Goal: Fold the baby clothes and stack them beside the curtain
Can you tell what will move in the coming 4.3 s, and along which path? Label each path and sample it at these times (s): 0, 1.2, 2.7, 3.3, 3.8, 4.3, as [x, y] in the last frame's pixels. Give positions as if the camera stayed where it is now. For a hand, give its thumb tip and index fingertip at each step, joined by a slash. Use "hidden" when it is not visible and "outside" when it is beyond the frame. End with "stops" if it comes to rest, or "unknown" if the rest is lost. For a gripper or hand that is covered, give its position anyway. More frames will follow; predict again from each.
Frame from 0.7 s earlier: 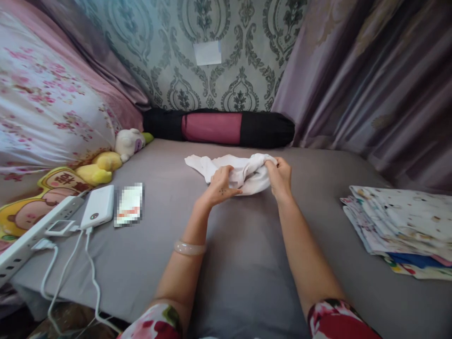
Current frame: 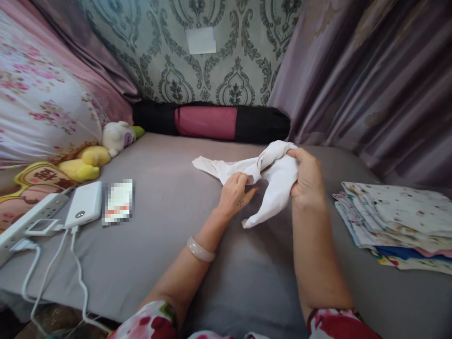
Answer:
white long-sleeved baby shirt: [260, 174] [246, 182] [241, 172] [244, 126] [239, 122] [244, 136]
left hand: [253, 187]/[249, 186] [216, 168]/[215, 159] [189, 128]/[191, 131] [194, 57]/[188, 59] [207, 61]/[199, 68] [209, 57]/[205, 59]
right hand: [288, 147]/[280, 148] [271, 168]/[265, 167] [308, 143]/[291, 140] [321, 76]/[310, 85] [295, 69]/[290, 82] [299, 60]/[296, 72]

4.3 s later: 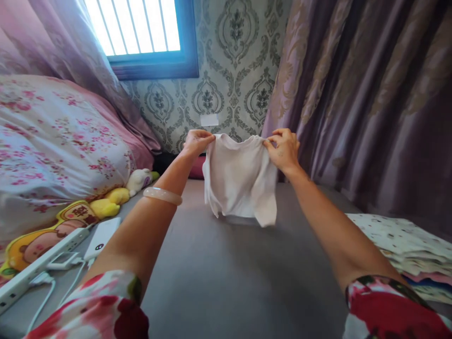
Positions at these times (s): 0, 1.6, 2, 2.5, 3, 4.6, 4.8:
white long-sleeved baby shirt: [239, 177] [236, 242] [238, 241] [237, 240] [233, 228] stops
left hand: [217, 137]/[214, 138] [206, 176]/[205, 175] [215, 194]/[216, 194] [214, 196]/[216, 196] [215, 189]/[217, 190] [251, 205]/[254, 201] [253, 205]/[254, 200]
right hand: [264, 139]/[265, 143] [259, 175]/[260, 179] [254, 195]/[253, 196] [251, 197]/[252, 198] [248, 192]/[248, 193] [270, 229]/[273, 231] [281, 215]/[283, 217]

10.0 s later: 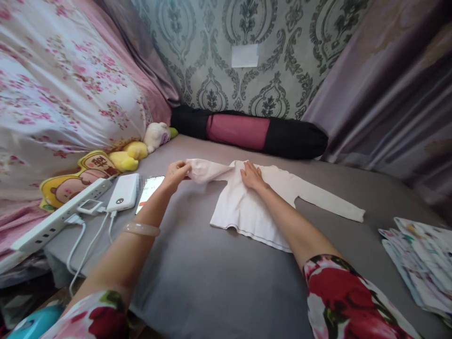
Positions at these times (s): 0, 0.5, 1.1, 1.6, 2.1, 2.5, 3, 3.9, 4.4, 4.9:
right hand: [242, 170]/[244, 163] [232, 167]/[234, 163] [229, 169]/[233, 163] [294, 183]/[290, 185] [293, 197]/[296, 198] [297, 198]/[296, 198] [292, 214]/[293, 225] [298, 241]/[312, 255] [258, 216]/[258, 202] [262, 210]/[260, 204]

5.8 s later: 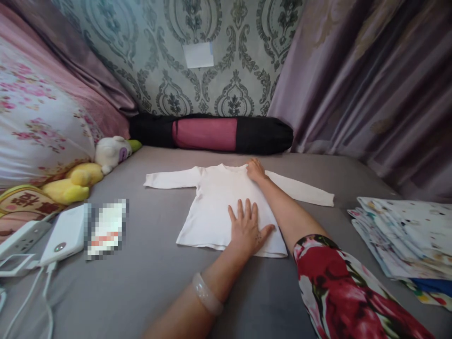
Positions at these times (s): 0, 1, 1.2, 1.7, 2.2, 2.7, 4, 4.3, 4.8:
left hand: [273, 226]/[257, 204] [245, 208]/[220, 193] [247, 207]/[220, 192] [248, 207]/[222, 192] [250, 207]/[232, 192] [249, 211]/[234, 196] [269, 186]/[266, 176] [271, 190]/[265, 175] [274, 192]/[265, 172]
right hand: [249, 167]/[246, 165] [223, 164]/[221, 164] [226, 164]/[224, 160] [248, 179]/[253, 173] [251, 176]/[254, 170] [296, 178]/[296, 174] [319, 183]/[314, 179] [326, 167]/[323, 165] [307, 155]/[306, 153]

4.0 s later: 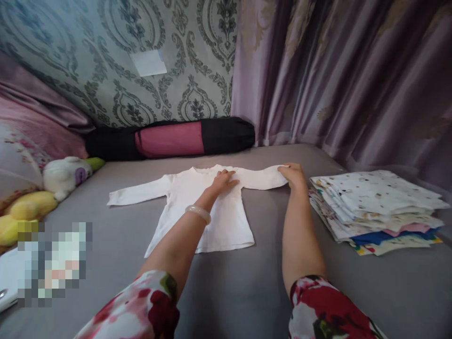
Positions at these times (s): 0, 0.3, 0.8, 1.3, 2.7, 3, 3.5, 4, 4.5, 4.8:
left hand: [238, 181]/[235, 173] [241, 184]/[235, 171] [243, 186]/[235, 168] [211, 174]/[207, 171] [195, 179]/[186, 170] [194, 185]/[197, 177] [193, 188]/[195, 178] [196, 187]/[200, 181] [206, 191]/[204, 184] [203, 191]/[202, 184]
right hand: [280, 171]/[277, 167] [281, 156]/[279, 154] [260, 148]/[260, 146] [255, 150]/[256, 148] [197, 173]/[196, 181] [209, 180]/[217, 172] [221, 179]/[230, 171] [203, 182]/[205, 174] [218, 180]/[227, 171] [221, 179]/[229, 171]

